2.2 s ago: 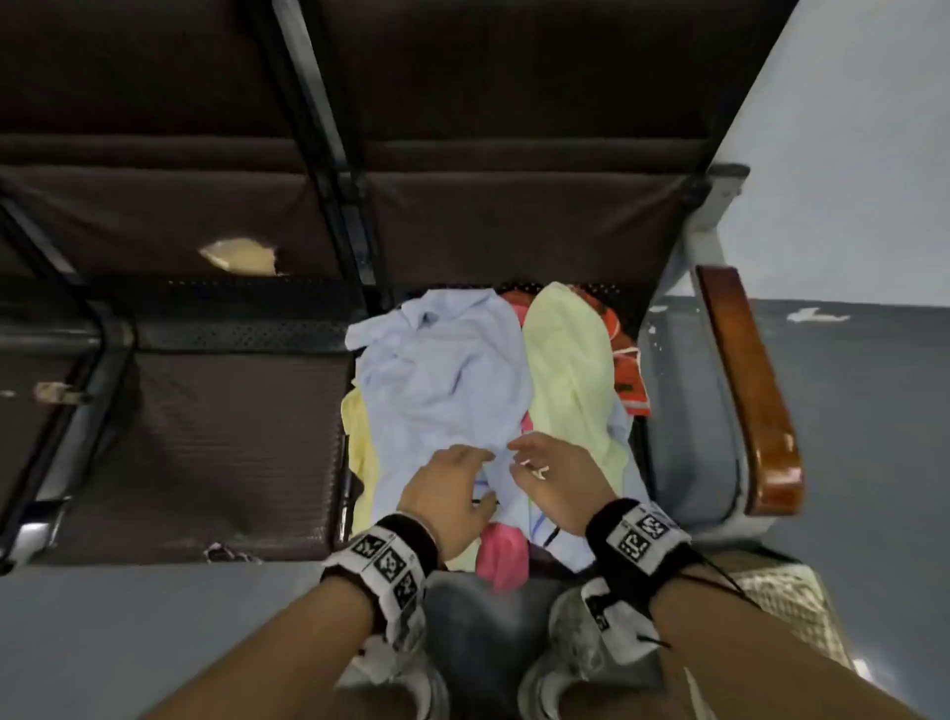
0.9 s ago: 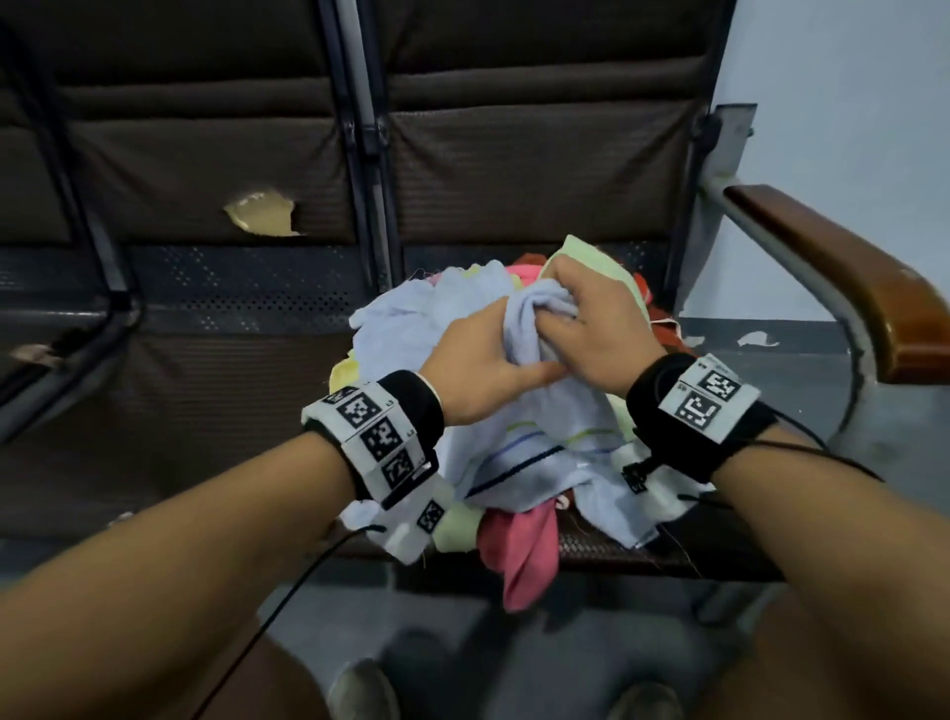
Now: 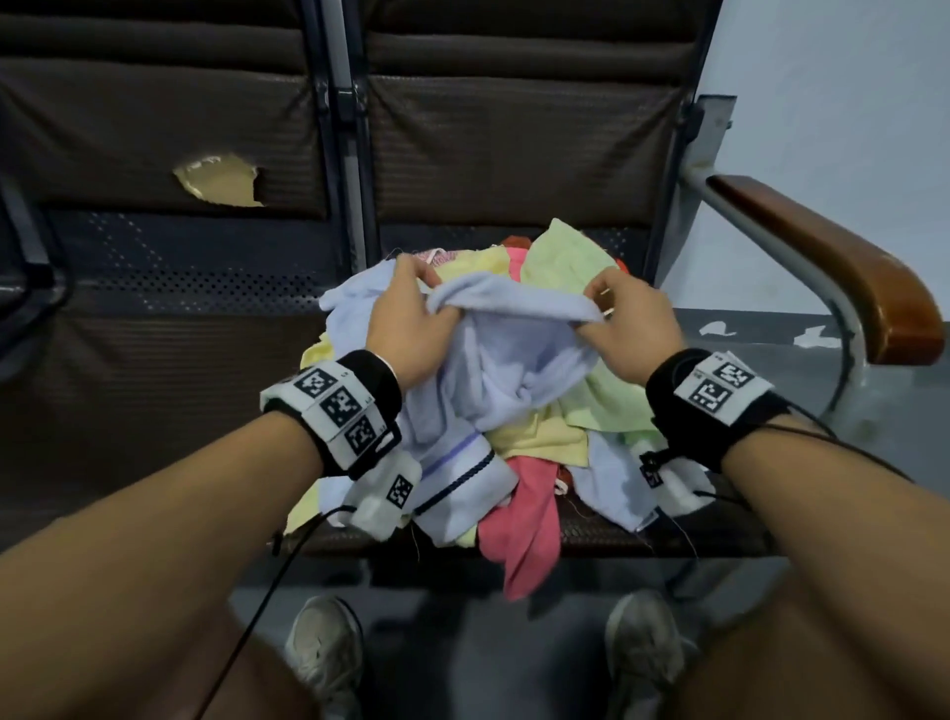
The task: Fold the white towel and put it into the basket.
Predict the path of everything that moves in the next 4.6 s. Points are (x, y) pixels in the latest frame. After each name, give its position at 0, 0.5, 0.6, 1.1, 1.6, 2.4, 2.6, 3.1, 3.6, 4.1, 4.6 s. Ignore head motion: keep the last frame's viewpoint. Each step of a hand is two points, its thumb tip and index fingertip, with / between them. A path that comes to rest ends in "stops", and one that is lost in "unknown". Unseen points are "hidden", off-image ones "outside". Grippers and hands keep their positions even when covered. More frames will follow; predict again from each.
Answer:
white striped towel: (482, 379) (463, 380) (462, 379) (465, 376) (455, 381) (463, 365) (457, 384) (473, 390) (488, 380) (491, 381) (505, 285)
left hand: (450, 298)/(438, 285) (426, 295)/(424, 310) (406, 303)/(423, 304) (404, 290)/(414, 293) (440, 283)/(431, 292) (364, 253)/(395, 263) (341, 270)/(364, 266) (343, 277)/(353, 280) (391, 284)/(403, 283) (417, 344)/(411, 323) (377, 123)/(371, 164)
right hand: (578, 324)/(583, 308) (543, 351)/(568, 347) (531, 347)/(559, 348) (544, 294)/(543, 276) (552, 353)/(505, 336) (533, 308)/(546, 332) (533, 370)/(568, 382) (565, 362)/(603, 380) (611, 332)/(615, 334) (635, 319)/(625, 295) (729, 104)/(702, 160)

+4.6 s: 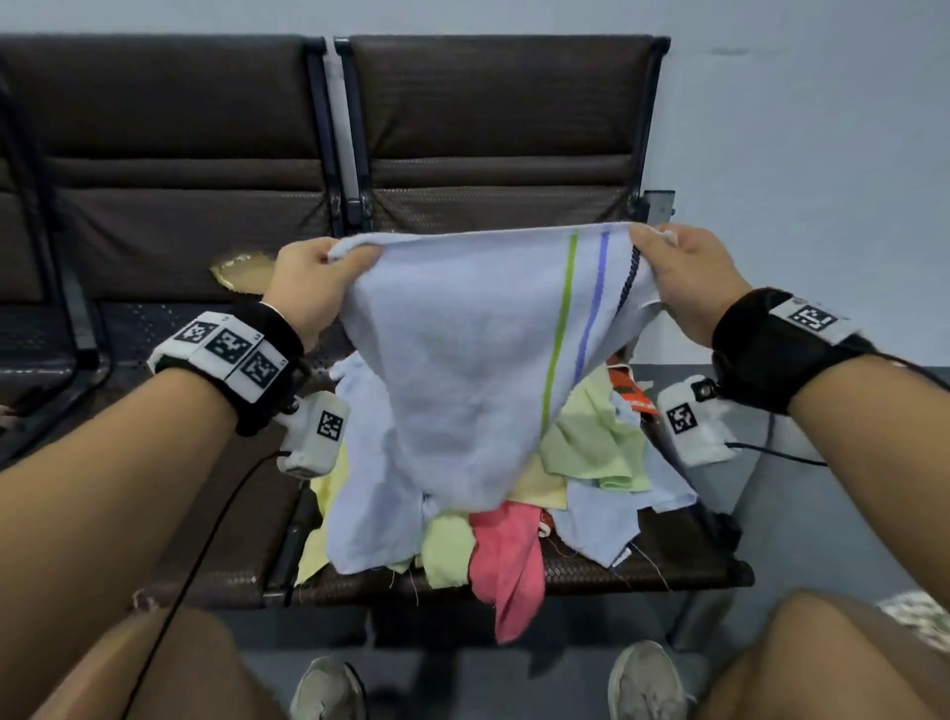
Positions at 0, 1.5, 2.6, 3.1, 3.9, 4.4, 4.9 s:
white striped towel: (482, 353) (536, 347) (517, 242) (512, 449) (510, 422) (511, 442) (510, 439)
left hand: (377, 244)/(374, 270) (499, 271)/(490, 253) (469, 240)/(460, 231) (470, 461)/(477, 459) (486, 495)/(491, 450) (459, 421)/(461, 426) (479, 407)/(450, 461)
right hand: (629, 222)/(621, 256) (551, 242)/(545, 238) (573, 216)/(565, 230) (559, 444)/(553, 454) (533, 479)/(534, 449) (562, 431)/(559, 438) (546, 409)/(552, 416)

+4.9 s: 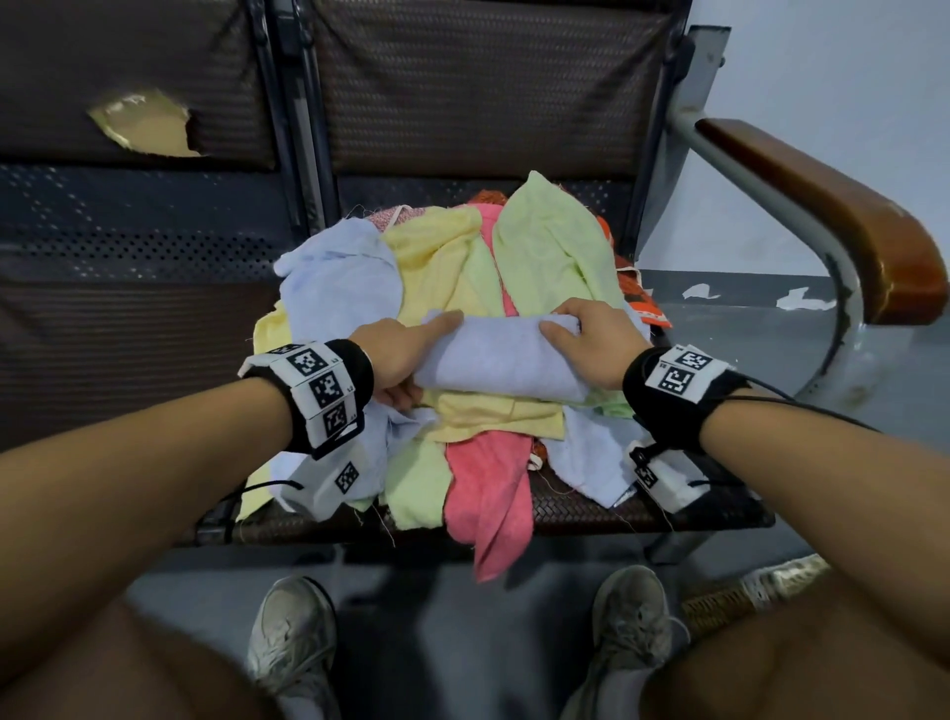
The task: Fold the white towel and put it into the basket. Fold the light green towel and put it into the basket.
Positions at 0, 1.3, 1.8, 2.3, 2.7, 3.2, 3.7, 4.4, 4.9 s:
white striped towel: (499, 356) outside (828, 624) (838, 639) (814, 611) stops
light green towel: (555, 275) (555, 275) (555, 275) (555, 275) (555, 275) (555, 275) (561, 294) (513, 319) (526, 318)
left hand: (461, 315)/(423, 381) outside/(914, 596) unknown
right hand: (546, 321)/(551, 329) outside (840, 608)/(826, 622) (864, 607)/(858, 623) (882, 481)/(854, 501) (568, 380)/(586, 341) (542, 334)/(531, 342) (524, 278)/(523, 301) (614, 315)/(609, 322)

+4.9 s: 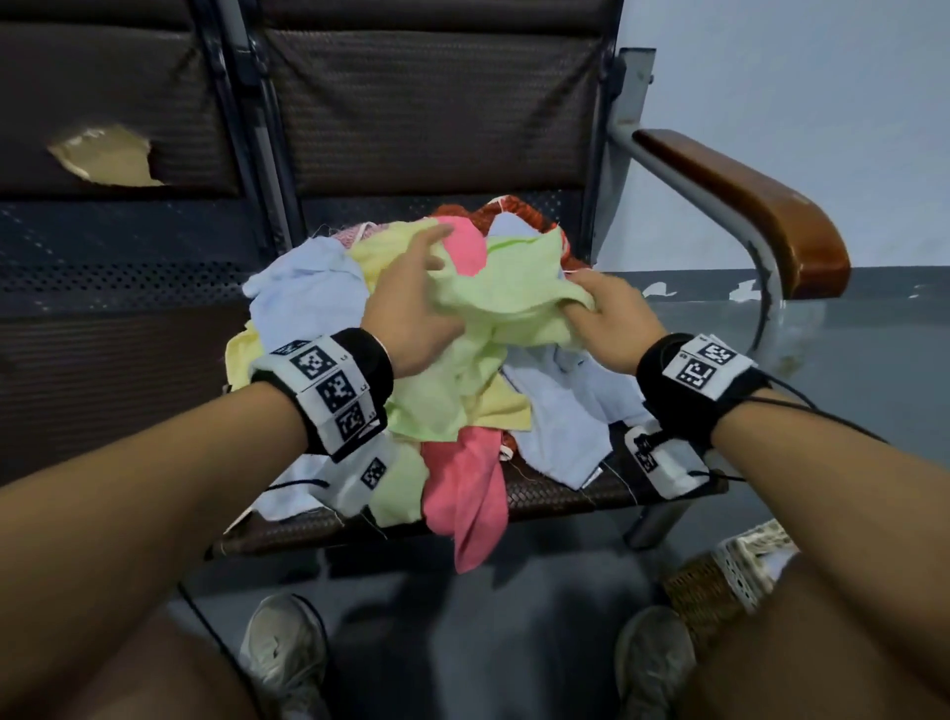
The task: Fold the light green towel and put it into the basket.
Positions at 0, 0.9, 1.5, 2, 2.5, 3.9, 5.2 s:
light green towel: (490, 319) (465, 331) (473, 312) (455, 343) (475, 343) (541, 242) (569, 298)
left hand: (467, 316)/(454, 237) (397, 266)/(388, 266) (460, 245)/(482, 250) (392, 234)/(415, 223) (349, 260)/(378, 236) outside/(349, 56) (548, 68)/(546, 82)
right hand: (567, 307)/(563, 314) (551, 350)/(578, 369) (453, 378)/(491, 402) (498, 323)/(532, 353) (561, 303)/(572, 324) (697, 20)/(730, 98) (655, 132)/(657, 145)

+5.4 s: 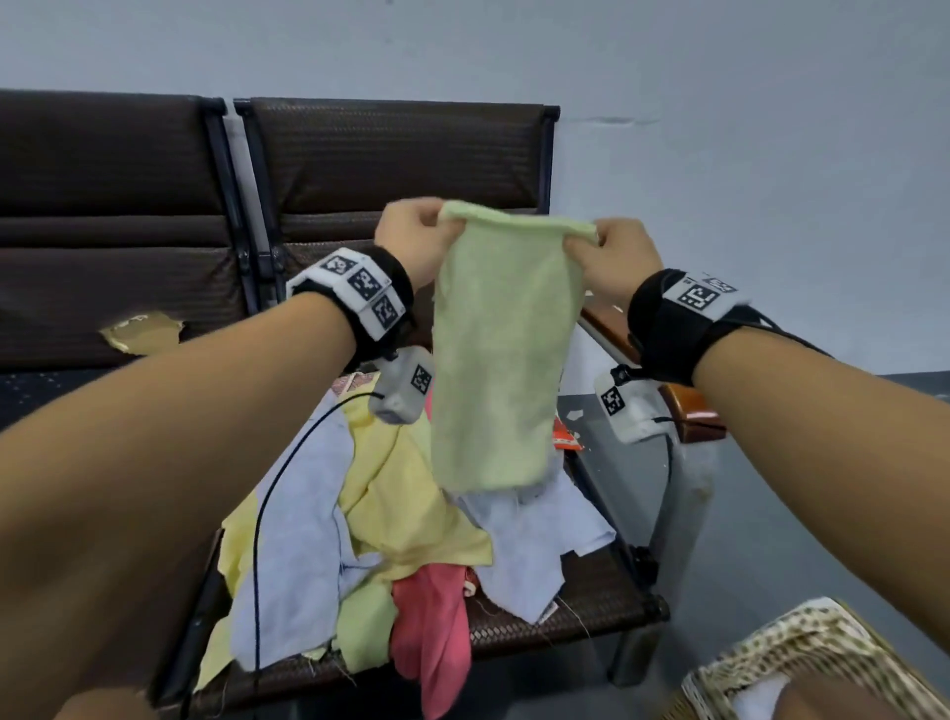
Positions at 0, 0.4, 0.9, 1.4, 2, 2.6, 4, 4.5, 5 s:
light green towel: (502, 349) (489, 378) (488, 512) (479, 475) (473, 471) (475, 509) (884, 646) outside outside
left hand: (464, 220)/(471, 222) (435, 356)/(442, 351) (444, 495)/(449, 497) (434, 413)/(430, 406) (426, 505)/(440, 481) (432, 451)/(420, 465) (853, 649)/(836, 643) outside outside
right hand: (570, 244)/(569, 267) (541, 352)/(536, 360) (530, 504)/(533, 519) (519, 439)/(519, 446) (516, 516)/(506, 495) (504, 490)/(517, 500) (923, 621)/(887, 605) outside outside

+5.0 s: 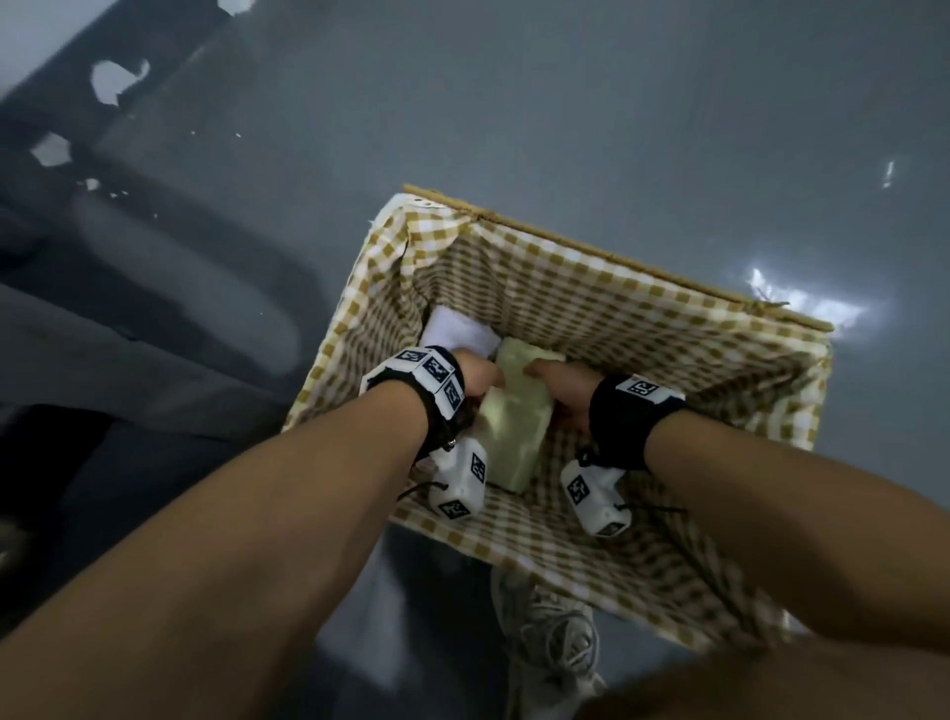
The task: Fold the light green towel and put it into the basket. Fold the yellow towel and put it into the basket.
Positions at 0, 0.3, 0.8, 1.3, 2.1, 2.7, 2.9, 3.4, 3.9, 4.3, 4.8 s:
left hand: (503, 381)/(492, 388) (496, 299)/(503, 305) outside outside outside unknown
right hand: (518, 365)/(536, 372) (487, 313)/(490, 332) outside outside unknown

